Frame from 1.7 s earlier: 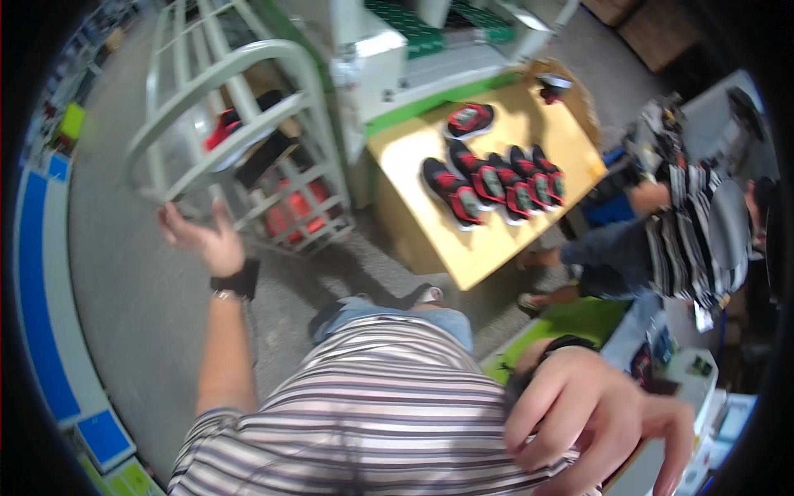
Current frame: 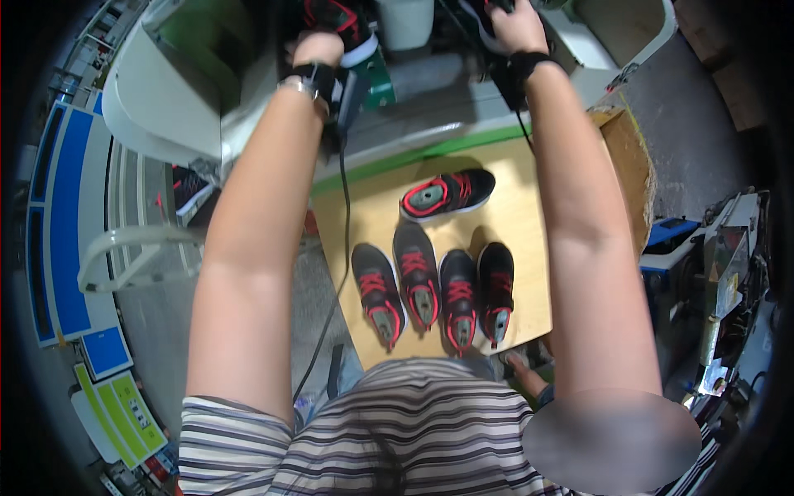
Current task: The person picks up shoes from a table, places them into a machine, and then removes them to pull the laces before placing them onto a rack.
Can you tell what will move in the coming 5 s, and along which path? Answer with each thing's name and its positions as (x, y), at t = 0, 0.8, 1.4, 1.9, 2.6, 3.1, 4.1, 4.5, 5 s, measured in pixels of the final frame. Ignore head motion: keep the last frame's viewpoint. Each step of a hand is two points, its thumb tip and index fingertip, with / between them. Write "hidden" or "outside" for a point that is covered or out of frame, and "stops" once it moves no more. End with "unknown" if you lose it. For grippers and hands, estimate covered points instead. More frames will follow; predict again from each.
black sneaker with red laces: (340, 27) (319, 21) hidden hidden hidden hidden hidden hidden hidden
black sneaker with red laces: hidden hidden outside outside outside outside (278, 434) (298, 73) (310, 65)
black sneaker with red laces: hidden hidden outside outside outside outside (454, 356) (566, 110) (507, 23)
left hand: (333, 37)/(331, 44) (421, 207)/(416, 165) (425, 299)/(452, 281) (430, 256)/(459, 246) (416, 367)/(431, 354) (380, 419)/(394, 407) (307, 360)/(386, 351) (287, 95)/(334, 79) (357, 184)/(376, 181)
right hand: (484, 4)/outside (479, 310)/(511, 284) (409, 405)/(417, 402) (379, 460)/(382, 460) outside outside (460, 393)/(506, 360) (570, 157)/(609, 112) (504, 118)/(540, 75)

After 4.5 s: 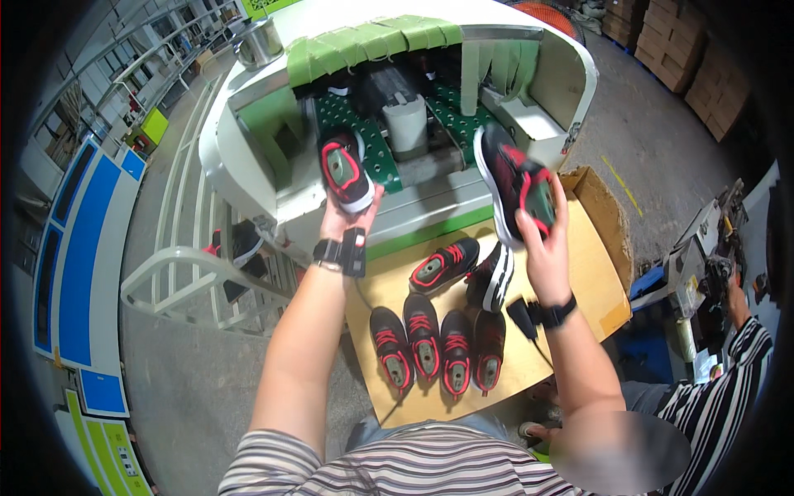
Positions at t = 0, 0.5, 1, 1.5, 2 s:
black sneaker with red laces: (344, 167) (362, 162) stops
black sneaker with red laces: (515, 184) (477, 133) (477, 133) (477, 133) hidden
left hand: (325, 184)/(360, 175) (379, 253)/(392, 255) (417, 374)/(414, 337) (410, 375)/(406, 338) (415, 382)/(404, 341)
right hand: (523, 214)/(549, 178) (483, 200)/(505, 164) (504, 367)/(503, 358) (547, 241)/(552, 253) (541, 226)/(567, 229)

